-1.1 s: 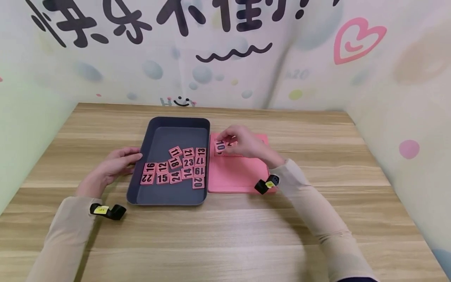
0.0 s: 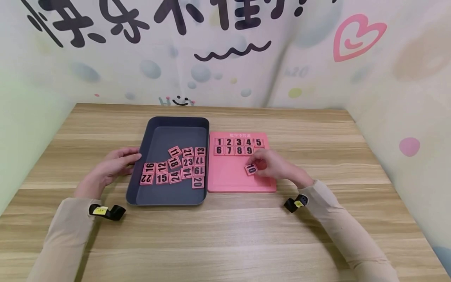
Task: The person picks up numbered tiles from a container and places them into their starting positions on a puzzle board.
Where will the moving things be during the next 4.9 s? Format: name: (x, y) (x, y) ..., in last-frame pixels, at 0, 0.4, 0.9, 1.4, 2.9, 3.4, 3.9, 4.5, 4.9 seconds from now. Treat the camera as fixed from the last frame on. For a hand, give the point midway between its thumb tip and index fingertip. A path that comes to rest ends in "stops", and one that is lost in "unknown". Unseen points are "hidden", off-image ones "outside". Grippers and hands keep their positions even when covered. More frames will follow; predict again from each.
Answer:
pink number 10 tile: (251, 169) (251, 167) (254, 165) (261, 162) (258, 150) stops
right hand: (251, 169) (251, 167) (253, 168) (261, 164) (246, 144) (204, 138) (175, 134) (172, 144) (172, 149)

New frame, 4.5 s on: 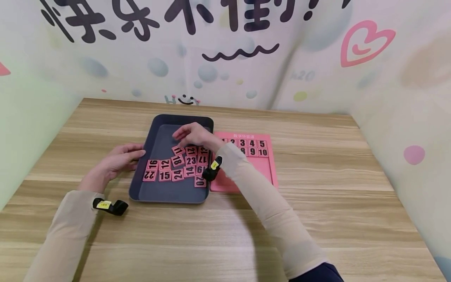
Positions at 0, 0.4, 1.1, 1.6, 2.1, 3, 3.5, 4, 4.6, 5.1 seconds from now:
pink number 11 tile: (178, 150) (178, 149) (177, 149) (174, 145) (189, 141) (226, 164) (227, 168) (226, 166) (223, 159) (222, 159)
right hand: (176, 142) (176, 147) (177, 149) (173, 145) (188, 141) (226, 164) (228, 168) (228, 167) (225, 162) (219, 155)

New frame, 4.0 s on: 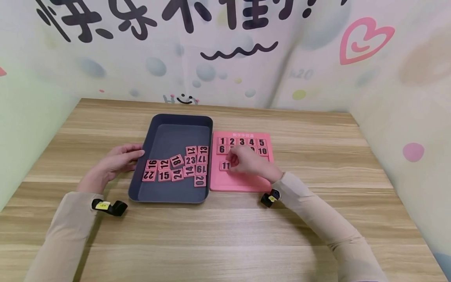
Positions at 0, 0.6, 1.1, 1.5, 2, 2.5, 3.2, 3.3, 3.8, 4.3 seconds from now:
right hand: (227, 166) (224, 161) (219, 155) (199, 144) (184, 141) (169, 144) (160, 162) (161, 163) (161, 161) (162, 157)

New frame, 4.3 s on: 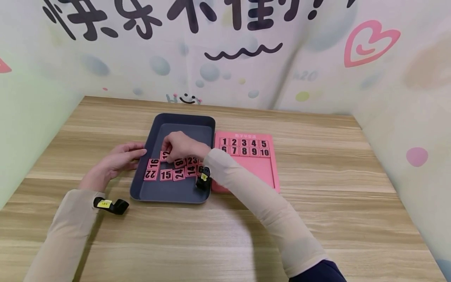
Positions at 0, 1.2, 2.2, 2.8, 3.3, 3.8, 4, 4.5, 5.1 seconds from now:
pink number 12 tile: (166, 156) (218, 149) (237, 162) stops
right hand: (165, 156) (215, 152) (235, 164) (238, 164) (237, 163) (217, 143) (205, 140) (199, 147) (199, 144)

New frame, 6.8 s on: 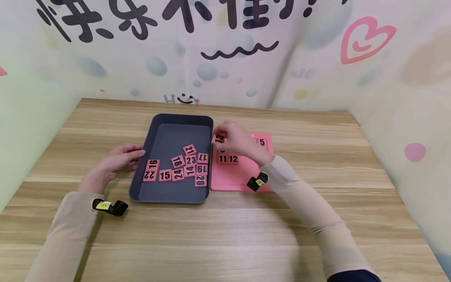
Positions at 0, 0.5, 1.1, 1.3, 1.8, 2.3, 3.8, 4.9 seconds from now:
pink number 13 tile: (219, 139) (238, 148) (248, 160) (249, 163) (249, 166) (246, 162) (243, 159) (243, 159)
right hand: (213, 139) (232, 149) (244, 162) (245, 165) (248, 166) (247, 164) (209, 148) (176, 159)

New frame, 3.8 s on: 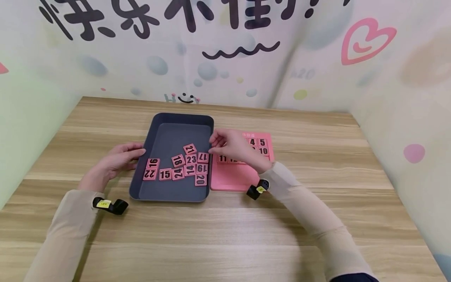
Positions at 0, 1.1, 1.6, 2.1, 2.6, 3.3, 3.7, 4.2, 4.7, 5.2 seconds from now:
pink number 14 tile: (190, 170) (190, 170) (190, 170) (189, 171) (186, 171) (186, 170) (186, 171) (190, 160) (213, 157) (239, 161)
right hand: (210, 148) (176, 158) (178, 161) (183, 168) (180, 166) (188, 171) (189, 172) (193, 162) (216, 159) (242, 164)

